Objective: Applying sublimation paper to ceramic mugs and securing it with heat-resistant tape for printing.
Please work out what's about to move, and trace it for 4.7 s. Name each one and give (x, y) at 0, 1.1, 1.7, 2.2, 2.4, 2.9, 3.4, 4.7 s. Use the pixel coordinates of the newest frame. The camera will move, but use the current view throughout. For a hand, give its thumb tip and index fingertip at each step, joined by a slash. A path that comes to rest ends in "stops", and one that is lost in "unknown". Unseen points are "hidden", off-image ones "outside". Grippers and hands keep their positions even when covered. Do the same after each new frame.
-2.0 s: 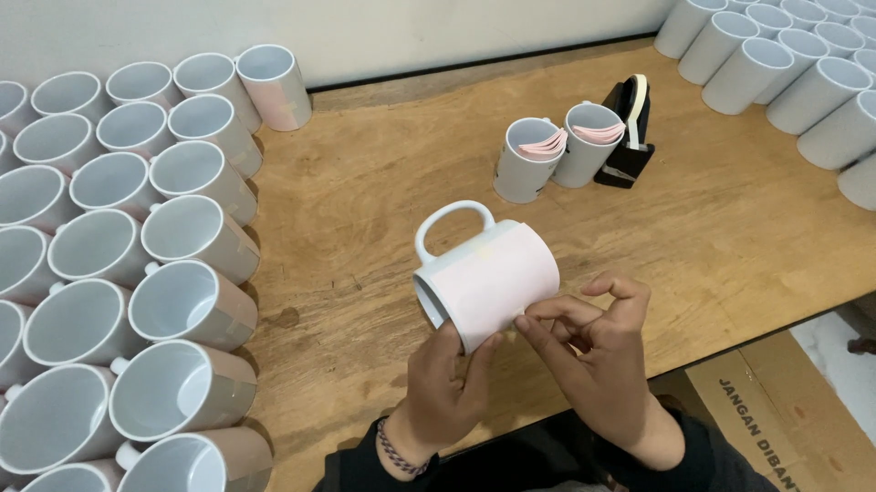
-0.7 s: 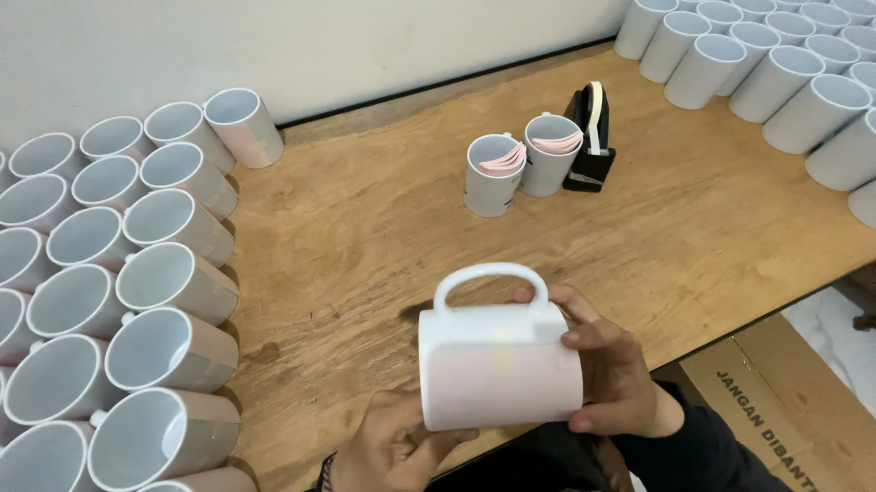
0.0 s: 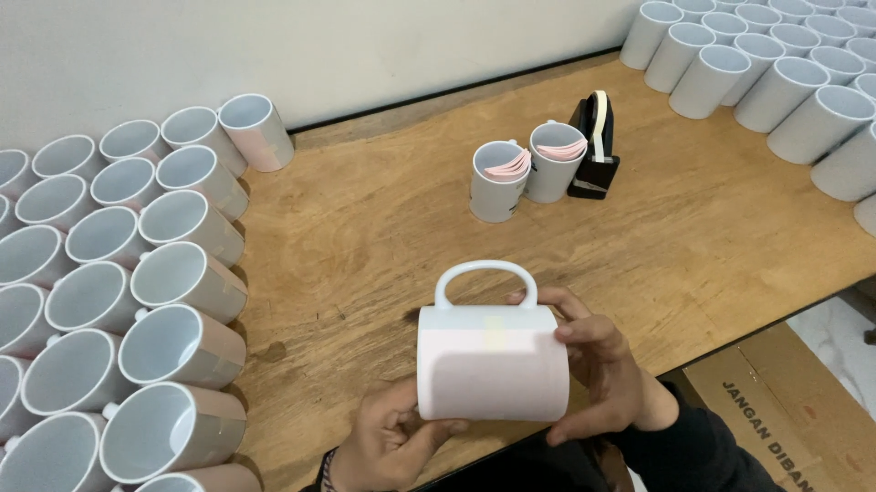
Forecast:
white ceramic mug: (491, 361) (394, 321) (396, 327) stops
left hand: (462, 419)/(465, 408) (320, 347)/(358, 304) (319, 360)/(367, 306) (322, 360)/(375, 304) (323, 362)/(374, 305) (319, 369)/(371, 310) stops
right hand: (556, 442)/(560, 333) (543, 187)/(543, 110) (552, 134)/(560, 149) (555, 134)/(557, 147) (554, 134)/(555, 144) (555, 124)/(554, 118) (564, 121)/(561, 116) (565, 131)/(560, 118)

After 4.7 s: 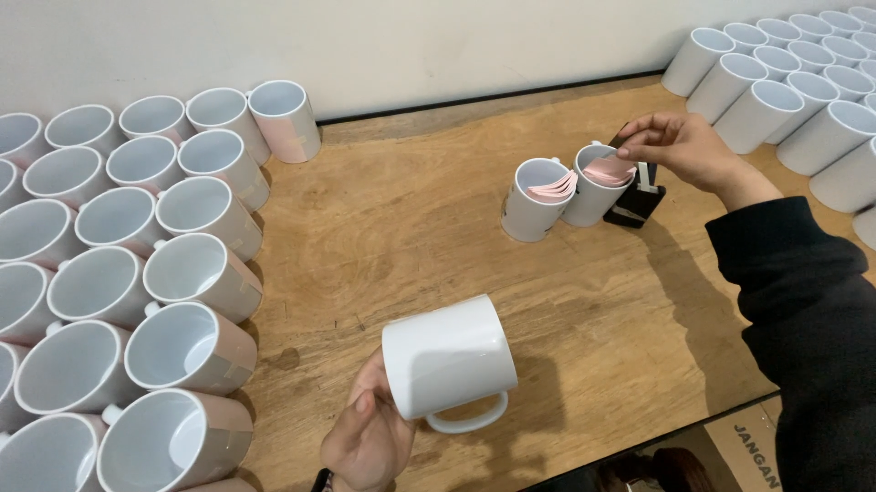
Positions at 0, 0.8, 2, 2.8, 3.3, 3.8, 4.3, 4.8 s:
white ceramic mug: (449, 358) (450, 360) (451, 362) (450, 364) (450, 365) (450, 364) (448, 368) (462, 371)
pink sublimation paper sheet: (610, 165) (609, 166) (609, 168) (605, 167) (607, 150) (607, 156) (611, 138) (585, 296)
left hand: (365, 397)/(417, 333) (366, 398)/(418, 330) (365, 402)/(422, 335) (365, 402)/(425, 336) (363, 403)/(421, 335) (364, 401)/(421, 334) (361, 404)/(420, 337) (420, 391)/(446, 343)
right hand: (624, 154)/(619, 139) (621, 155)/(617, 139) (622, 163)/(620, 141) (617, 166)/(614, 158) (622, 138)/(622, 138) (622, 141)/(621, 136) (650, 110)/(656, 109) (570, 227)/(568, 241)

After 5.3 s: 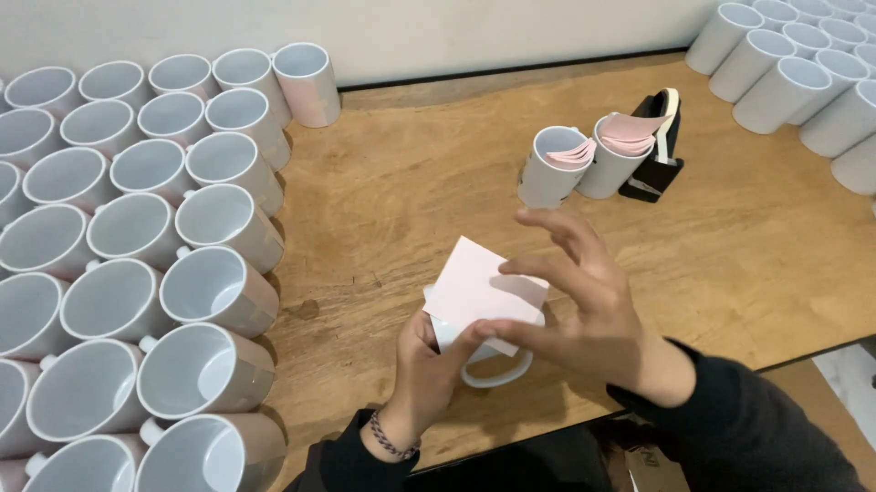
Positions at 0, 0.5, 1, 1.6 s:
white ceramic mug: (479, 325) (495, 317) (502, 308) (495, 317)
pink sublimation paper sheet: (485, 295) (493, 315) (505, 313) (499, 323)
left hand: (484, 325)/(473, 319) (466, 320)/(476, 294) (482, 316)/(490, 293) (480, 311)/(494, 312)
right hand: (483, 328)/(505, 275) (529, 350)/(515, 306) (544, 343)/(539, 291) (538, 347)/(528, 290)

